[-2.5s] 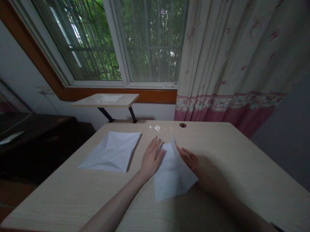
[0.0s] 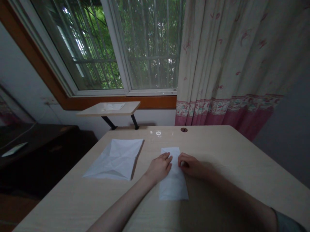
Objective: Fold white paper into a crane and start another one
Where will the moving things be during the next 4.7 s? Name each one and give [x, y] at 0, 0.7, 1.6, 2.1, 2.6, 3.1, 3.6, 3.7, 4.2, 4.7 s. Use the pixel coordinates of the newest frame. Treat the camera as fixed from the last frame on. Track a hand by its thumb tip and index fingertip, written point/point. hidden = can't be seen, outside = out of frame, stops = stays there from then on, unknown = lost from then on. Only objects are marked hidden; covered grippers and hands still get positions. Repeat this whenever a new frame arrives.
left hand: [171, 165]/[174, 158] [169, 163]/[174, 157] [169, 163]/[173, 158] [172, 172]/[173, 157] [173, 172]/[173, 157] [170, 163]/[167, 151] [168, 161]/[167, 151] [168, 160]/[167, 151] [164, 154]/[165, 147] [163, 154]/[165, 148]
right hand: [186, 167]/[181, 168] [182, 169]/[182, 171] [182, 198]/[184, 198] [182, 163]/[181, 166] [181, 165]/[176, 154] [180, 162]/[177, 155] [180, 166]/[176, 162] [179, 168]/[176, 162] [178, 170]/[174, 160] [178, 169]/[174, 159]

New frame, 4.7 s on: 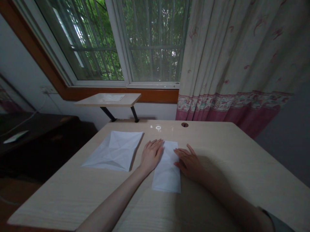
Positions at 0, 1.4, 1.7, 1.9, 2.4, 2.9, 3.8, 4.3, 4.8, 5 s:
white square origami paper: [168, 166] [167, 163] [168, 163] [168, 163] [171, 161] [172, 158] [174, 159] [175, 165] stops
left hand: [162, 148]/[164, 141] [152, 146]/[156, 139] [155, 148]/[157, 140] [156, 150]/[159, 141] [158, 149]/[159, 141] [165, 153]/[168, 148] [166, 152]/[166, 151] [166, 152]/[166, 153] [169, 159]/[165, 147] [168, 158]/[164, 145]
right hand: [177, 162]/[173, 153] [176, 174]/[167, 166] [182, 167]/[176, 155] [184, 167]/[174, 160] [187, 161]/[176, 156] [185, 157]/[179, 152] [183, 156]/[180, 151] [182, 155]/[181, 152] [181, 155]/[183, 145] [181, 154]/[183, 144]

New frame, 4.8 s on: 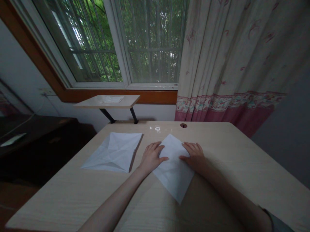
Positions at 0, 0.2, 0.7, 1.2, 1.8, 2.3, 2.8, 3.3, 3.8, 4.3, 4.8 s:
left hand: [168, 159]/[164, 147] [168, 159]/[163, 146] [167, 158]/[165, 147] [167, 157]/[166, 149] [167, 156]/[164, 140] [166, 155]/[161, 137] [159, 149]/[161, 138] [164, 152]/[167, 147] [163, 151]/[168, 157] [170, 161]/[171, 163] [169, 161]/[170, 162]
right hand: [180, 155]/[182, 145] [180, 155]/[182, 145] [179, 155]/[182, 143] [186, 150]/[182, 146] [189, 146]/[185, 138] [181, 154]/[187, 137] [188, 147]/[183, 144] [189, 150]/[183, 150] [188, 152]/[182, 154] [180, 161]/[176, 161] [179, 161]/[174, 158]

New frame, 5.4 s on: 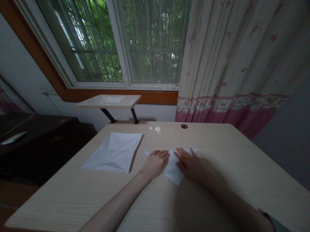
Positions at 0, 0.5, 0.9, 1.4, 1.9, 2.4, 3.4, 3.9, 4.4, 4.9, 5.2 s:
white square origami paper: [174, 165] [174, 164] [178, 159] [178, 158] [179, 158] [176, 162] stops
left hand: [168, 159]/[171, 155] [167, 157]/[170, 154] [157, 153]/[164, 144] [158, 148]/[160, 145] [152, 149]/[158, 140] [170, 160]/[171, 152] [171, 163]/[171, 151] [171, 164]/[170, 151] [172, 164]/[171, 151] [173, 178]/[172, 150] [173, 176]/[173, 151]
right hand: [180, 163]/[174, 154] [182, 161]/[175, 153] [191, 160]/[179, 151] [192, 160]/[179, 150] [191, 160]/[179, 151] [180, 161]/[176, 153] [180, 162]/[174, 152] [178, 163]/[176, 151] [179, 166]/[179, 149] [182, 176]/[176, 152] unknown

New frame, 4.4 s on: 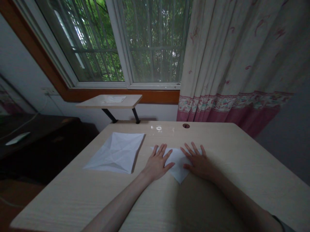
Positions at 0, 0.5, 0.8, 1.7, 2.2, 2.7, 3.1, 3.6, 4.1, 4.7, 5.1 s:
white square origami paper: [178, 162] [178, 163] [179, 163] [179, 164] [179, 164] [179, 170] [179, 169] [179, 161] stops
left hand: [174, 164]/[173, 151] [176, 178]/[174, 150] [175, 176]/[176, 150] [175, 166]/[177, 159] [174, 165]/[176, 158] [169, 160]/[175, 156] [166, 156]/[171, 153] [166, 154]/[170, 147] [169, 157]/[170, 147] [176, 172]/[176, 153] [176, 171]/[176, 153]
right hand: [182, 166]/[181, 148] [184, 176]/[178, 151] unknown

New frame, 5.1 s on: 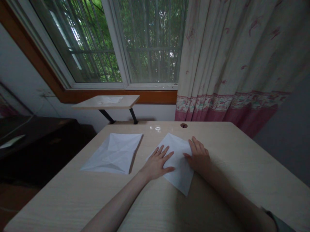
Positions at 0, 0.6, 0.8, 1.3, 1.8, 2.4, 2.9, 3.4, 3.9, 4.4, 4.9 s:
white square origami paper: [177, 161] [178, 160] [178, 160] [177, 159] [175, 161] [168, 162] stops
left hand: [174, 171]/[174, 153] [174, 170]/[174, 153] [174, 170]/[174, 153] [174, 170]/[175, 153] [174, 167]/[173, 152] [151, 140]/[157, 138] [149, 141]/[156, 138] [147, 140]/[154, 138] [162, 152]/[165, 147] [161, 154]/[166, 151] [160, 154]/[168, 153]
right hand: [184, 152]/[188, 140] [198, 143]/[203, 135] [201, 141]/[195, 139] [202, 143]/[187, 143] unknown

